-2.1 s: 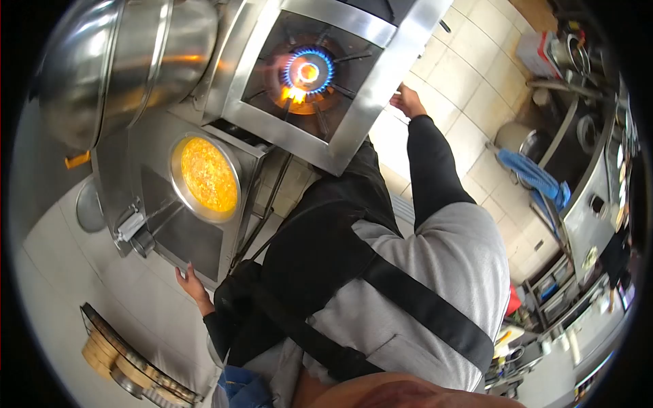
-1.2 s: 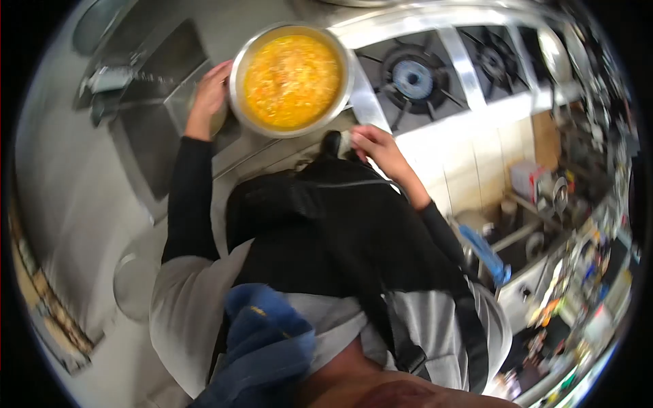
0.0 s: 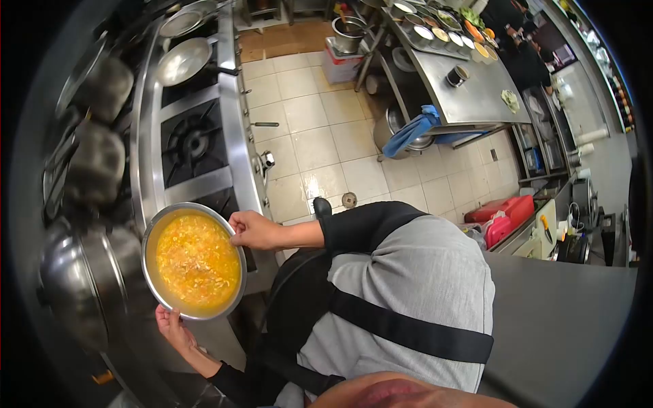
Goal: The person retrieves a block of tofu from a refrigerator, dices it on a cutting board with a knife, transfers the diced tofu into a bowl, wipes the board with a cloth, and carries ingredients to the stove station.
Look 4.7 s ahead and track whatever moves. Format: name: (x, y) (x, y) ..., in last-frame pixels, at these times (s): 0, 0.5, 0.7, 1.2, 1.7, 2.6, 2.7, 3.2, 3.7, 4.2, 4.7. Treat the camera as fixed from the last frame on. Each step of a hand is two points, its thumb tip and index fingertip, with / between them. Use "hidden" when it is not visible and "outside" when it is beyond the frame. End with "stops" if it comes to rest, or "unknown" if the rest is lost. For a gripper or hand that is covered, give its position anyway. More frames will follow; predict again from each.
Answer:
steel bowl of yellow soup: (194, 261) (313, 144) (412, 129) (527, 157) (551, 158) (563, 140) (564, 138) (567, 129) (566, 112) (563, 97) (559, 81)
left hand: (174, 307)/(167, 302) (231, 217)/(223, 197) (343, 120)/(341, 103) (517, 128)/(517, 122) (545, 133)/(546, 130) (561, 125)/(560, 123) (561, 123)/(560, 121) (564, 117)/(563, 115) (563, 100)/(562, 98) (560, 86)/(560, 84) (556, 70)/(555, 70)
right hand: (231, 242)/(234, 235) (404, 193)/(401, 185) (470, 165)/(468, 162) (548, 188)/(550, 191) (561, 183)/(562, 185) (570, 157)/(571, 158) (570, 155)/(571, 156) (573, 143)/(574, 145) (572, 124)/(573, 126) (570, 108)/(572, 110) (566, 90)/(567, 92)

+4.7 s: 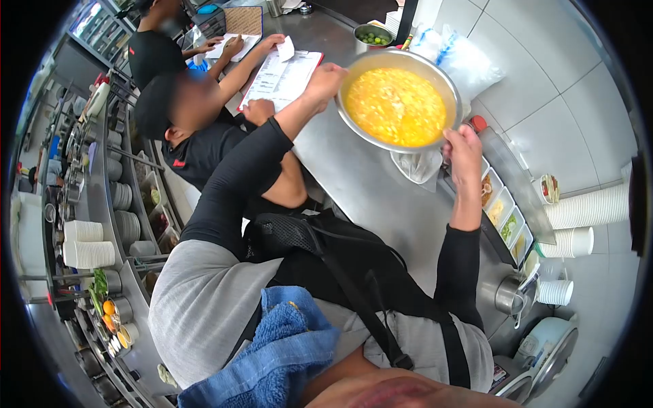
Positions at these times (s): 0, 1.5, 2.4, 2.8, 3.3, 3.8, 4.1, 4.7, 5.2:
steel bowl of yellow soup: (398, 101) (351, 8) outside outside hidden hidden hidden hidden hidden
pale green cloth: (166, 374) (166, 374) (166, 374) (166, 374) (166, 374) (166, 374) (155, 370) (136, 359) (149, 363)
left hand: (348, 71)/(346, 75) (323, 2)/(320, 5) (369, 13)/(369, 5) (234, 217)/(238, 179) (276, 381)/(277, 378) (279, 407)/(280, 404) outside outside/(158, 407) (145, 399)/(145, 396)
right hand: (446, 128)/(454, 136) (374, 10)/(374, 12) (383, 126)/(383, 124) (317, 201)/(313, 197) (200, 364)/(196, 357) (176, 396)/(170, 398) (155, 371)/(151, 370) (139, 370)/(134, 363) (101, 341)/(101, 338)

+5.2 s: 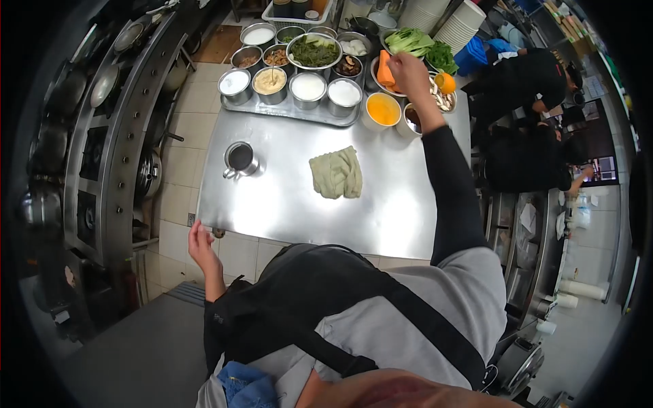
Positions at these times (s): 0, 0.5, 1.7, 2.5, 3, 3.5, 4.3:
pale green cloth: (337, 172) (337, 172) (337, 172) (337, 172) (337, 172) (337, 172) (237, 129)
steel mug of dark liquid: (241, 158) (241, 158) (241, 158) (251, 154) (281, 140) (289, 140) (289, 140)
metal spoon: hidden hidden (249, 130) (248, 153) (285, 143) (302, 134) (309, 132)
left hand: (200, 227)/(200, 221) (193, 259)/(192, 256) (202, 157)/(206, 154) (235, 168)/(244, 175) (265, 153)/(270, 161) (276, 171)/(275, 169) (233, 148)/(228, 131)
right hand: (386, 63)/(392, 64) (369, 14)/(374, 15) (260, 120)/(257, 124) (248, 155)/(250, 150) (281, 148)/(283, 144) (300, 135)/(302, 135) (350, 196)/(352, 191)

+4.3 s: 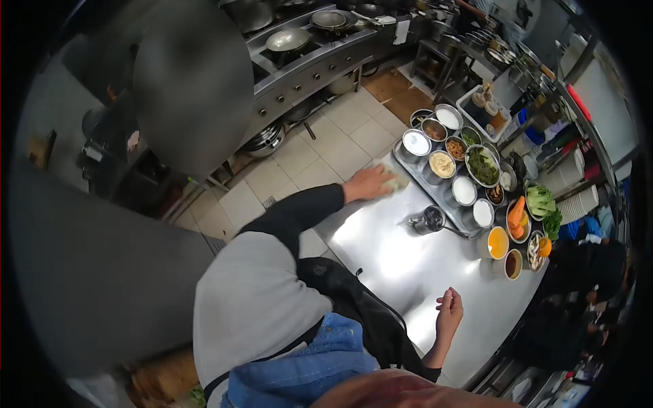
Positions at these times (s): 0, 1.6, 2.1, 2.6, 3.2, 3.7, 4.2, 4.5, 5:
pale green cloth: (393, 180) (390, 197) (390, 197) hidden hidden hidden hidden hidden hidden
left hand: (388, 194)/(391, 177) (480, 330)/(483, 314) (507, 323)/(495, 312) (589, 253)/(588, 248) (603, 175)/(602, 173) (592, 136)/(591, 136) (577, 132)/(575, 134) (568, 128)/(566, 130) (569, 112)/(568, 116)
right hand: (448, 292)/(448, 289) (459, 405)/(460, 404) (503, 357)/(501, 359) (580, 250)/(578, 248) (602, 204)/(601, 205) (578, 201)/(578, 203) (583, 177)/(582, 180) (592, 134)/(593, 136) (590, 97)/(591, 97)

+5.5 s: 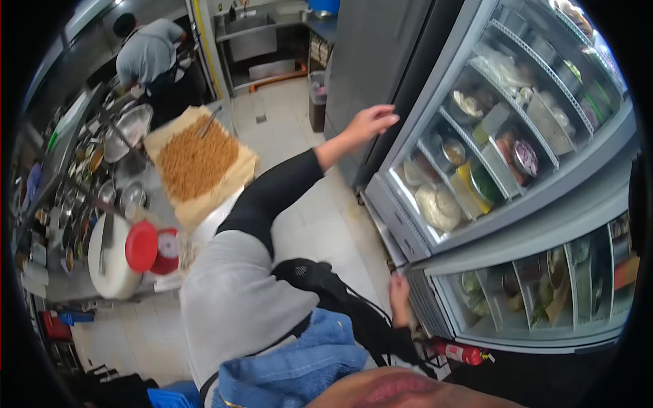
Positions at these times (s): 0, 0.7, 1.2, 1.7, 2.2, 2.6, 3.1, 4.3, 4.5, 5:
glass refrigerator door: (500, 128) (472, 155) (461, 150) (445, 198) (529, 299) (520, 197) stops
steel colander of green stems: (484, 182) (484, 182) (484, 182) (484, 182) (484, 182) (484, 181) (449, 178) (402, 166) (412, 163) (413, 167)
yellow container lid: (470, 185) (470, 185) (470, 185) (470, 185) (470, 185) (470, 185) (470, 185) (470, 185) (482, 177) (489, 183)
left hand: (395, 117)/(394, 108) (459, 43)/(450, 39) (451, 41)/(438, 38) (357, 66)/(373, 81) (441, 175)/(437, 185) (481, 179)/(472, 180) (437, 170)/(437, 169) (389, 176)/(387, 170) (399, 171)/(396, 166) (402, 174)/(398, 169)
right hand: (393, 278)/(392, 279) (349, 345)/(345, 348) (369, 343)/(366, 345) (393, 292)/(412, 283) (415, 340)/(430, 342) (396, 330)/(398, 334) (471, 203)/(469, 200) (459, 180)/(459, 177) (477, 178)/(480, 174) (475, 164)/(478, 165)

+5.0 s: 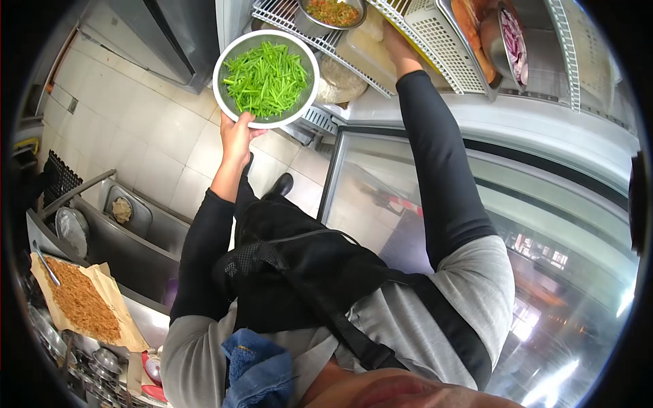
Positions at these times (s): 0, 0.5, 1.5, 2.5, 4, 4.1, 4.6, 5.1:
steel colander of green stems: (265, 79) (254, 83) (255, 85) (252, 90) (385, 57) (401, 59) (416, 64) (416, 64)
yellow container lid: (416, 43) hidden hidden hidden (375, 43) stops
white tofu block: hidden hidden hidden (384, 38) (368, 145) (361, 146) (360, 145) (348, 205)
left hand: (251, 114)/(240, 98) (241, 120)/(230, 106) (243, 121)/(232, 108) (241, 123)/(231, 112) (351, 60)/(343, 49) (379, 58)/(370, 47) (377, 71)/(363, 63) (444, 392)/(472, 374)
right hand: (388, 17)/(392, 15) (393, 12)/(399, 9) (408, 23)/(413, 18) (380, 31)/(386, 17) (383, 140)/(363, 122) (375, 141)/(355, 123) (374, 141)/(355, 123) (356, 214)/(338, 197)

